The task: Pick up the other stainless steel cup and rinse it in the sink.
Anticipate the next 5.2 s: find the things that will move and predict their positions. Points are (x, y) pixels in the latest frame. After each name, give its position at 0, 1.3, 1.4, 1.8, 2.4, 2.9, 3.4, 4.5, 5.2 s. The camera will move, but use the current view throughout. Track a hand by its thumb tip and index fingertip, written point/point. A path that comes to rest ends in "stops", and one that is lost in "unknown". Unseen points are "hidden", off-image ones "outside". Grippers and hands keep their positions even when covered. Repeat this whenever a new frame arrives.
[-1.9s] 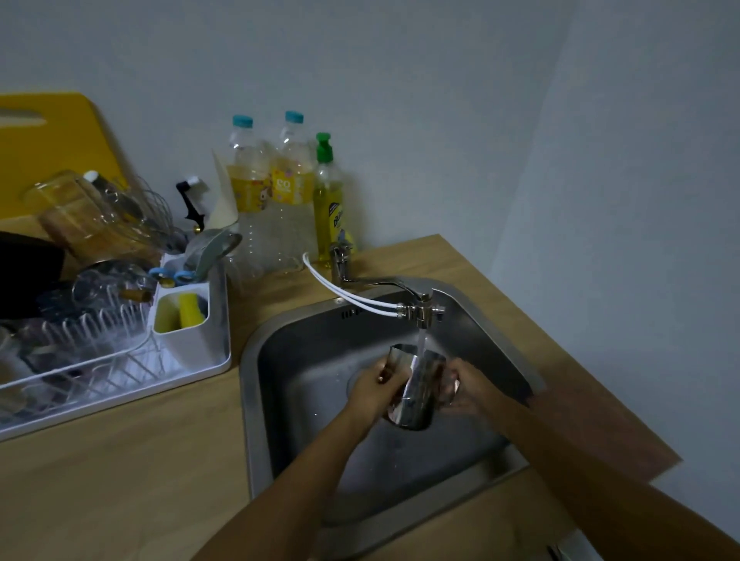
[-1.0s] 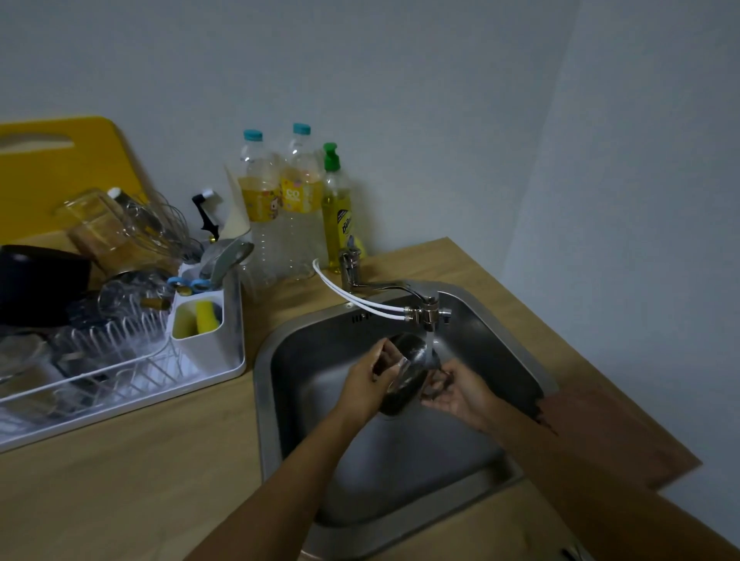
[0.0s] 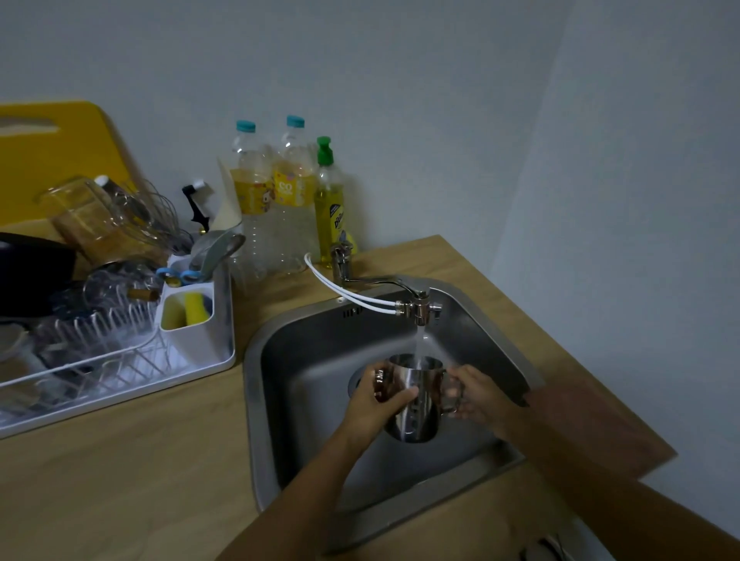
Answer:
stainless steel cup with handle: (414, 398) (475, 387) (479, 387) (460, 388) (406, 385) (408, 372) (404, 382) (395, 363) (433, 388)
left hand: (414, 393)/(396, 368) (451, 381)/(463, 403) (451, 379)/(467, 404) (429, 371)/(449, 400) (401, 355)/(399, 368) (416, 401)/(396, 372) (404, 395)/(395, 367) (395, 381)/(383, 341) (433, 397)/(409, 376)
right hand: (447, 370)/(443, 376) (453, 344)/(464, 346) (458, 344)/(467, 350) (458, 351)/(467, 359) (443, 358)/(433, 376) (419, 391)/(433, 378) (416, 359)/(430, 362) (424, 364)/(419, 367) (448, 356)/(462, 365)

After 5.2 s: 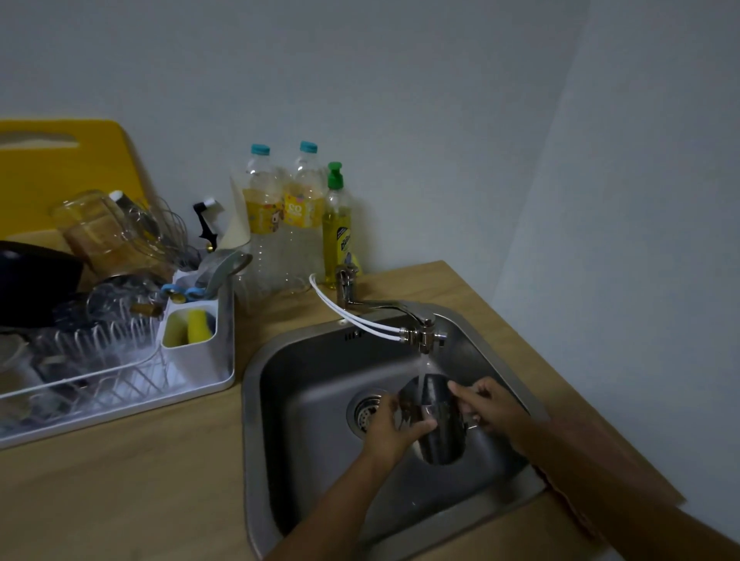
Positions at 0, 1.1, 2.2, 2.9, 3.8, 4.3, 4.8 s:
stainless steel cup with handle: (435, 419) (472, 420) (410, 418) (413, 386) (448, 400) (409, 428) (428, 408)
left hand: (435, 428)/(411, 404) (447, 410)/(458, 427) (406, 413)/(403, 388) (399, 403)/(386, 361) (442, 415)/(432, 404) (412, 414)/(389, 413) (425, 412)/(419, 402)
right hand: (451, 385)/(465, 395) (453, 380)/(456, 377) (435, 400)/(433, 404) (433, 393)/(432, 387) (450, 370)/(463, 358) (435, 390)/(433, 409) (438, 371)/(436, 374)

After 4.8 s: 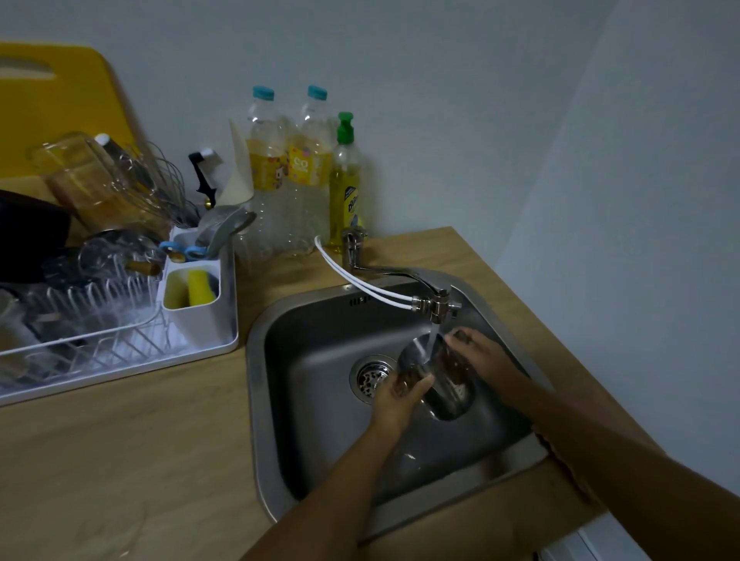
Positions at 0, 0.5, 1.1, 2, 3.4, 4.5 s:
stainless steel cup with handle: (436, 377) (487, 384) (450, 386) (433, 376) (408, 367) (443, 385)
left hand: (433, 381)/(427, 371) (465, 376)/(472, 388) (425, 375)/(436, 388) (416, 362)/(424, 347) (410, 388)/(389, 347) (447, 387)/(422, 373)
right hand: (448, 341)/(445, 344) (459, 344)/(477, 357) (451, 346)/(469, 368) (455, 376)/(439, 370) (441, 354)/(427, 356) (465, 348)/(474, 346)

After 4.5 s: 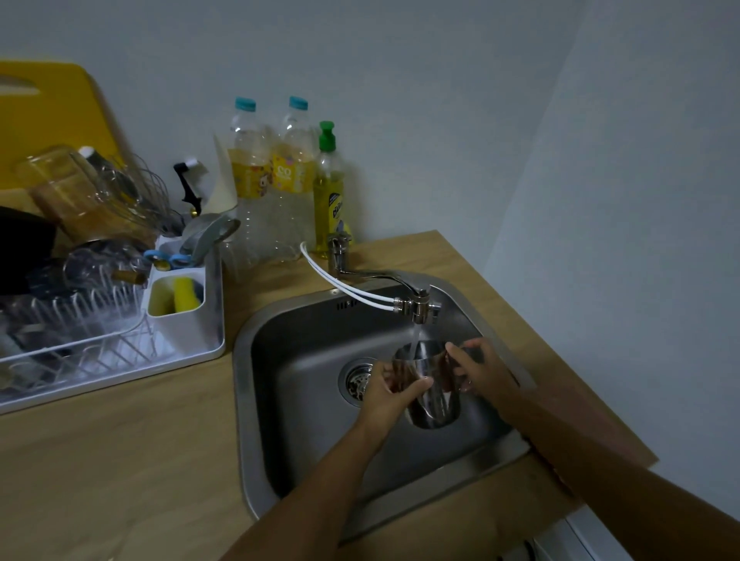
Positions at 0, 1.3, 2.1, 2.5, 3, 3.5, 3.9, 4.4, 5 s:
stainless steel cup with handle: (427, 384) (422, 370) (413, 377) (409, 373) (410, 369) (402, 383) (371, 408) (384, 394) (366, 378)
left hand: (430, 386)/(406, 373) (427, 383)/(409, 355) (388, 368)/(383, 344) (320, 258)/(325, 247) (353, 257)/(348, 236) (344, 331)/(334, 307) (379, 420)/(369, 402) (376, 402)/(384, 391) (361, 384)/(370, 384)
right hand: (447, 347)/(457, 345) (445, 342)/(449, 335) (436, 355)/(435, 362) (435, 357)/(432, 364) (441, 357)/(439, 361) (434, 368)/(442, 373) (407, 369)/(409, 379) (365, 354)/(381, 341) (346, 343)/(348, 334)

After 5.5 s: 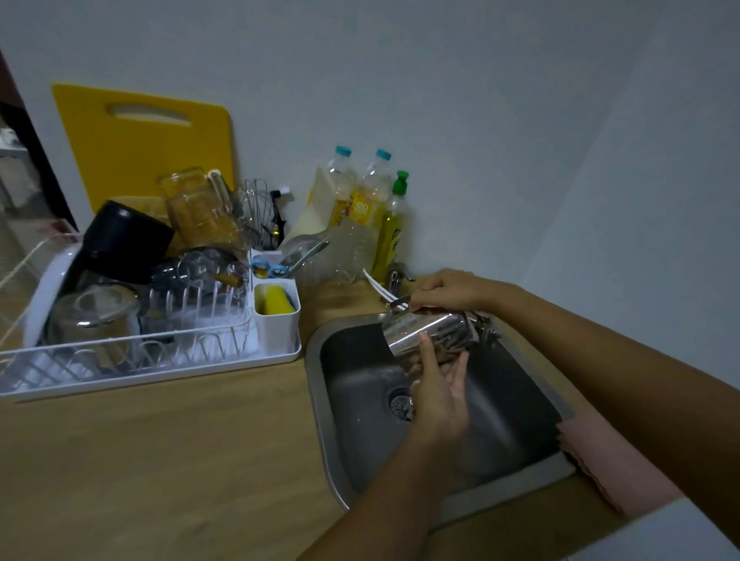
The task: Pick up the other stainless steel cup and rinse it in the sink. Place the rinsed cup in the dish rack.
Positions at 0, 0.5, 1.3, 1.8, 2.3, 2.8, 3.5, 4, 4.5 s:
stainless steel cup with handle: (430, 335) (443, 323) (449, 319) (456, 325) (399, 341) (248, 292) (190, 256) (198, 289) (198, 314)
left hand: (429, 337)/(439, 342) (456, 325)/(463, 331) (457, 318)/(468, 323) (455, 323)/(483, 327) (396, 351)/(393, 352) (212, 306)/(221, 276) (158, 238)/(154, 224) (177, 287)/(163, 257) (161, 316)/(151, 286)
right hand: (408, 301)/(420, 313) (425, 292)/(435, 286) (425, 287)/(436, 279) (425, 296)/(444, 286) (427, 331)/(429, 332) (313, 269)/(302, 291) (219, 252)/(212, 222) (234, 287)/(224, 277) (229, 314)/(223, 311)

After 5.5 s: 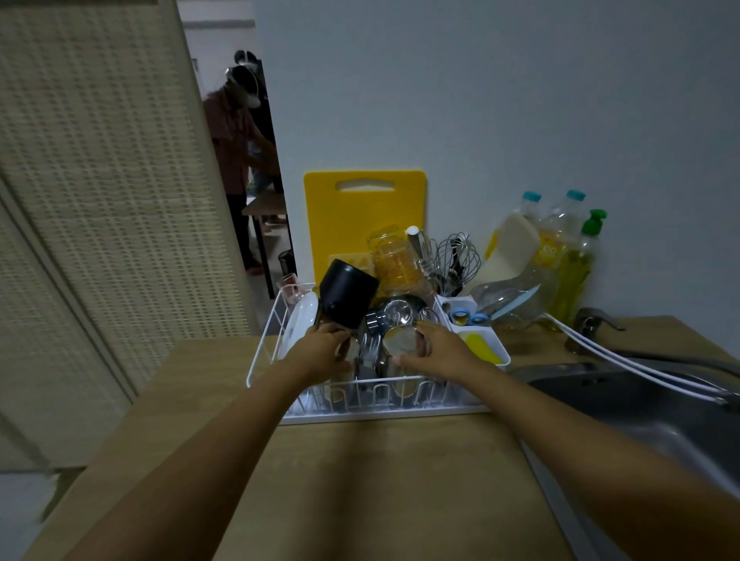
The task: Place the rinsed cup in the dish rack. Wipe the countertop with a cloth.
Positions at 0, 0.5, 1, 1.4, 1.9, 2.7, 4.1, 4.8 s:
pink cloth: outside outside outside outside outside outside outside (343, 540)
left hand: (350, 365)/(349, 333) (482, 396)/(475, 403) outside outside outside outside outside outside/(360, 504)
right hand: (394, 357)/(411, 349) (556, 435)/(578, 446) outside outside outside outside (417, 545)/(410, 497) (415, 543)/(410, 494)

